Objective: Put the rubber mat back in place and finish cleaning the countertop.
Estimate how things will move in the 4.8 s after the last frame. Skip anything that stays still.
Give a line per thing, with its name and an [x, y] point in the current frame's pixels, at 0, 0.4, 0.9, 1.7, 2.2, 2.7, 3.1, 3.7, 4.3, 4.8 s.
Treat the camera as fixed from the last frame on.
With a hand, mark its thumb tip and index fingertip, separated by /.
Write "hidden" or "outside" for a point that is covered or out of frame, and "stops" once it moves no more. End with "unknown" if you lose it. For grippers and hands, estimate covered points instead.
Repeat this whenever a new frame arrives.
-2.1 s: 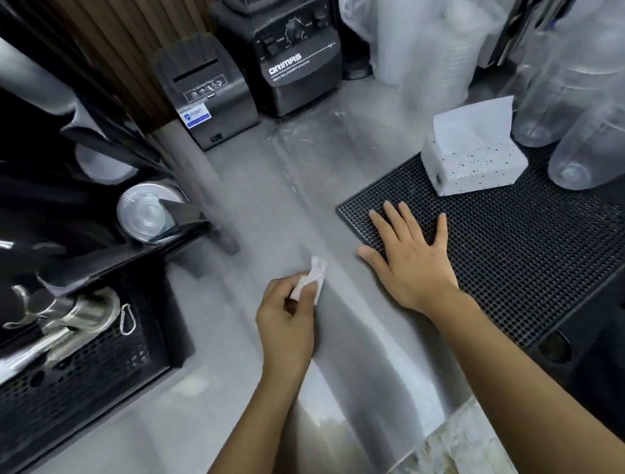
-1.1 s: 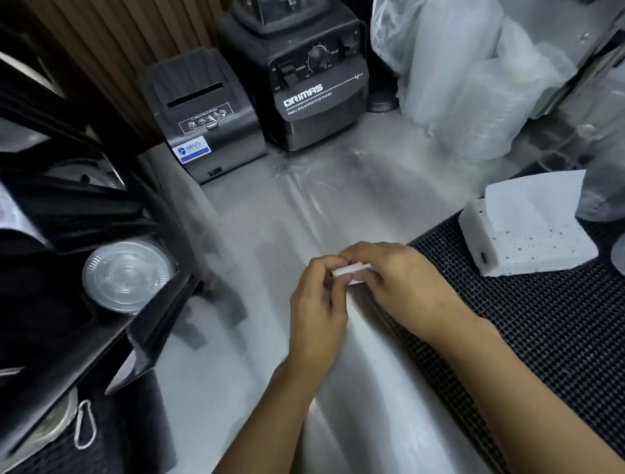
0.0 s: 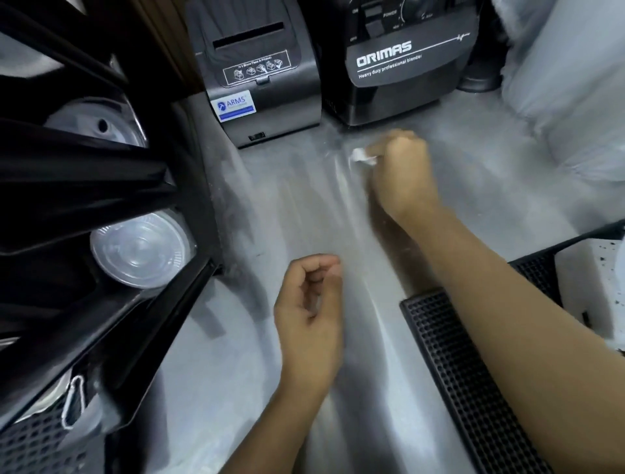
small folded white tissue: [363, 155] [321, 176] [273, 197] [238, 198] [213, 185] [243, 177] [212, 184] [223, 246] [218, 267] [214, 287]
black cup and lid organizer: [98, 210] [98, 210] [98, 210] [98, 210] [98, 210] [60, 237] [59, 232] [72, 226] [61, 236] [57, 238]
left hand: [336, 271]/[339, 266] [280, 307]/[262, 272] [270, 304]/[254, 271] [256, 304]/[247, 280] [223, 310]/[217, 299] [184, 327]/[110, 322] [157, 314]/[150, 338] [161, 304]/[147, 322] [149, 308]/[146, 319] [156, 307]/[145, 319]
right hand: [384, 160]/[373, 150] [343, 179]/[336, 175] [287, 188]/[282, 185] [259, 189]/[247, 187] [236, 183]/[229, 180] [267, 175]/[255, 163] [239, 188]/[228, 179] [245, 246]/[224, 240] [212, 325]/[202, 331] [246, 294]/[236, 292]

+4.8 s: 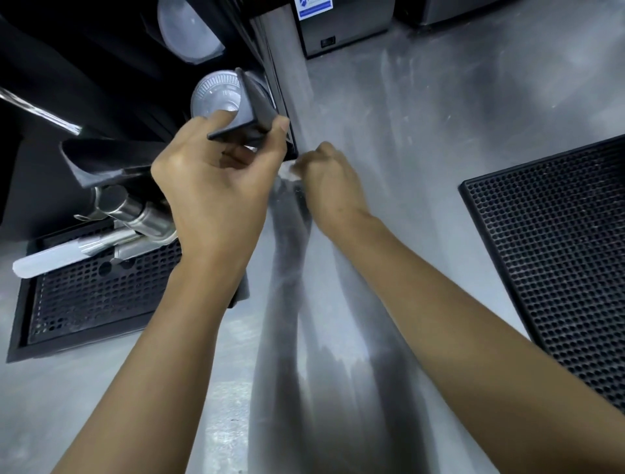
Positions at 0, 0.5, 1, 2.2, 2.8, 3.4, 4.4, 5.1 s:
small folded white tissue: [289, 171] [378, 125] [471, 78] [422, 70] [354, 119] [294, 208] [231, 208] [244, 274]
black cup and lid organizer: [195, 78] [197, 77] [201, 89] [215, 128] stops
left hand: [278, 110]/[259, 142] [277, 116]/[259, 146] [291, 150]/[270, 153] [362, 266]/[365, 250] [334, 268]/[337, 256] [212, 252]/[200, 214] [198, 251]/[198, 222] [199, 253]/[202, 229]
right hand: [316, 179]/[307, 178] [301, 223]/[287, 219] [482, 86]/[481, 75] [451, 74]/[448, 61] [360, 120]/[366, 122] [311, 213]/[300, 208] [225, 205]/[239, 208] [258, 270]/[247, 275]

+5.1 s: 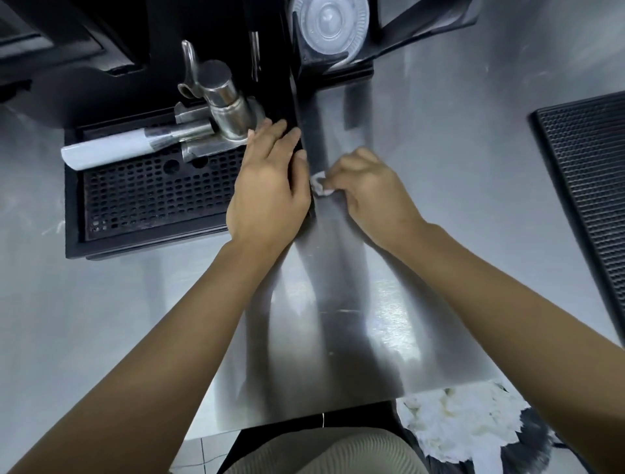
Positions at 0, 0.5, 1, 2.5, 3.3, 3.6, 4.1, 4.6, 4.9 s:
small folded white tissue: [320, 184] [359, 124] [388, 168] [312, 228] [360, 285] [315, 277] [302, 307] [302, 322] [419, 340]
left hand: [295, 150]/[293, 128] [359, 119]/[350, 123] [381, 162]/[385, 167] [307, 228]/[309, 254] [357, 288]/[360, 272] [312, 295]/[309, 288] [297, 315]/[302, 318] [297, 319]/[298, 343] [413, 340]/[415, 333]
right hand: [339, 179]/[322, 186] [431, 168]/[444, 144] [422, 297]/[432, 283] [484, 296]/[485, 282] [487, 300]/[487, 285] [483, 299]/[485, 283] [482, 301]/[484, 286] [482, 300]/[483, 285] [491, 304]/[492, 292]

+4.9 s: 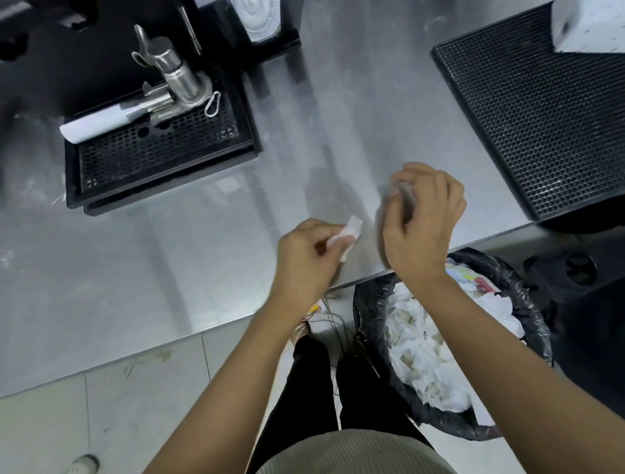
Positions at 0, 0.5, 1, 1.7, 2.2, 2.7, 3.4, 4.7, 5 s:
small folded white tissue: [348, 235] [353, 234] [254, 182] [312, 171] [358, 159] [415, 177] [391, 119] [419, 52] [480, 148]
left hand: [342, 235]/[344, 230] [344, 248]/[347, 243] [251, 182]/[253, 200] [312, 173]/[309, 190] [359, 160]/[358, 171] [412, 180]/[414, 178] [387, 122]/[388, 125] [405, 58]/[407, 58] [458, 152]/[474, 148]
right hand: [399, 192]/[398, 182] [483, 240]/[488, 219] [496, 272]/[506, 251] [530, 308]/[539, 291] [536, 312]/[546, 295] [513, 300]/[533, 274] [534, 269]/[560, 207] [518, 274]/[551, 212] [522, 274]/[555, 213]

